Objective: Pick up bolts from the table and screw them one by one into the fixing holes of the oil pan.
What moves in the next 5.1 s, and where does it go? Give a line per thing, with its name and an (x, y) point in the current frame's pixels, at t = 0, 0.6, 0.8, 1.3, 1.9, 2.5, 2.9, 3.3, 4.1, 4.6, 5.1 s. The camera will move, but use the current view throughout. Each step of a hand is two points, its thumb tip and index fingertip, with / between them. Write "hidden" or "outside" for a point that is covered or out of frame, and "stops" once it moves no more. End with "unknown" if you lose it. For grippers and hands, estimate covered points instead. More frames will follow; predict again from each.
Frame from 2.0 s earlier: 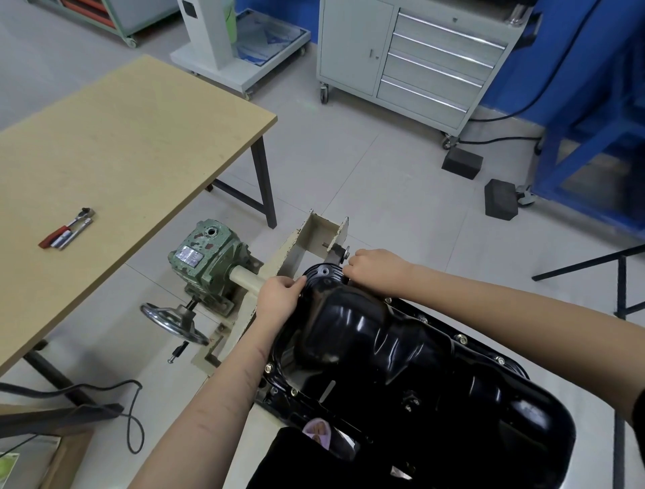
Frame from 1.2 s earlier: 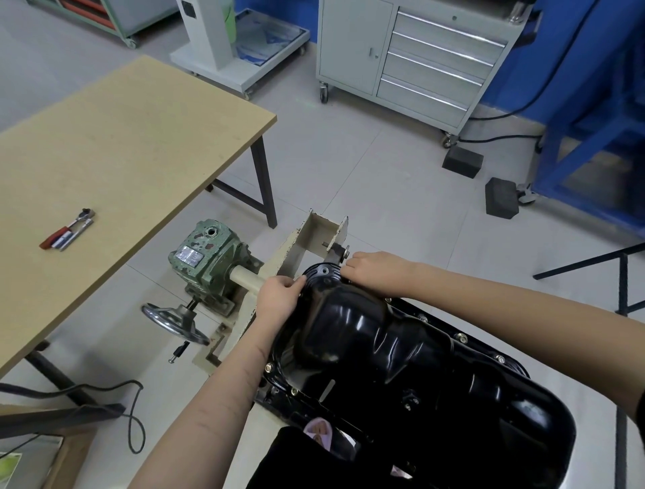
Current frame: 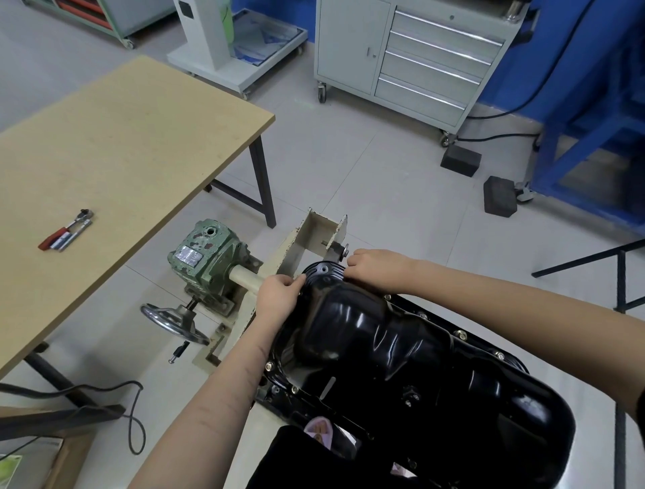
right hand: (354, 268)/(346, 269) (351, 268)/(347, 266) (347, 272)/(347, 264) (349, 272)/(352, 264) (425, 315)/(409, 305) (396, 292)/(391, 281) (351, 272)/(343, 271) (351, 266)/(349, 263) (419, 313)/(415, 306) (421, 310)/(413, 305) (425, 312)/(416, 307)

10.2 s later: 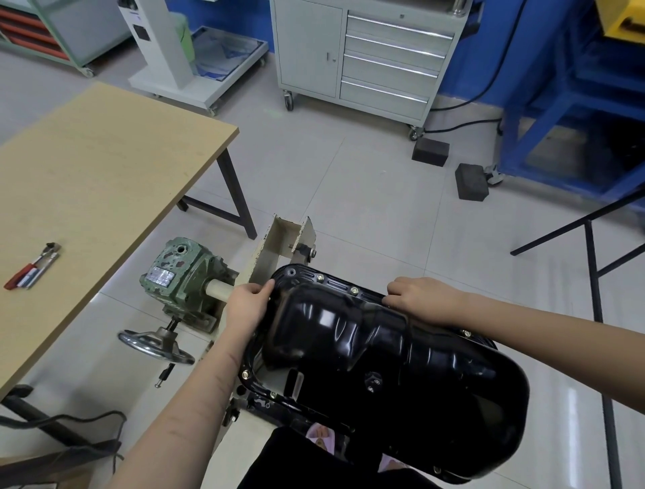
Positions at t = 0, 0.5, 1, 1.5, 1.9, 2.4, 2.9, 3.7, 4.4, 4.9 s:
small brass-colored hex bolt: hidden hidden hidden hidden hidden hidden hidden (269, 267) (269, 240) (289, 271)
left hand: (273, 277)/(270, 300) (272, 278)/(268, 301) (272, 277)/(269, 299) (272, 278)/(266, 300) (272, 277)/(267, 301) (272, 278)/(270, 300) (273, 278)/(269, 301) (254, 239)/(284, 247) (246, 241)/(275, 245) (264, 285)/(260, 309)
right hand: (390, 299)/(381, 295) (387, 296)/(381, 293) (390, 297)/(384, 294) (390, 297)/(384, 294) (390, 298)/(383, 296) (392, 298)/(383, 295) (388, 296)/(382, 293) (347, 226)/(344, 226) (275, 236)/(268, 231) (289, 265)/(288, 263)

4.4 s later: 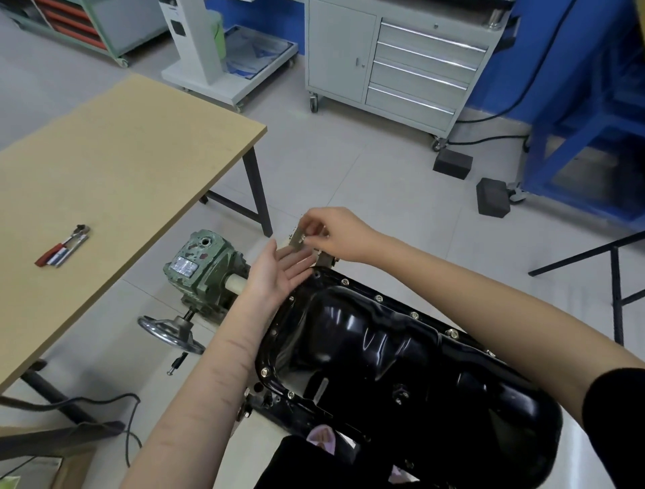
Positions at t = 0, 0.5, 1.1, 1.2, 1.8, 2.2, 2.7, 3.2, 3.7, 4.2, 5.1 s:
small brass-colored hex bolt: (300, 241) (314, 273) hidden hidden hidden hidden hidden hidden hidden hidden hidden
left hand: (276, 240)/(303, 247) (288, 285)/(283, 309) (291, 285)/(286, 304) stops
right hand: (307, 238)/(300, 232) (315, 267)/(313, 265) (309, 266)/(308, 263) (310, 267)/(310, 265) (311, 264)/(308, 266) (309, 266)/(308, 265) (306, 267)/(306, 262) (307, 263)/(307, 263) (307, 269)/(305, 263) (306, 263)/(306, 261) (307, 270)/(307, 261)

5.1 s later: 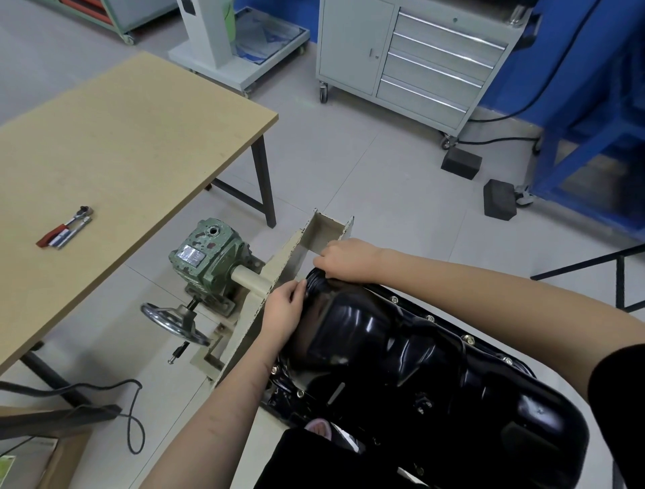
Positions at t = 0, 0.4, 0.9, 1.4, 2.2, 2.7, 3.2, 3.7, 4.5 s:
right hand: (321, 266)/(321, 257) (321, 267)/(322, 257) (314, 265)/(327, 258) (312, 266)/(328, 259) (323, 258)/(329, 257) (330, 264)/(331, 267) (328, 261)/(328, 267) (325, 268)/(321, 267) (330, 263)/(327, 265)

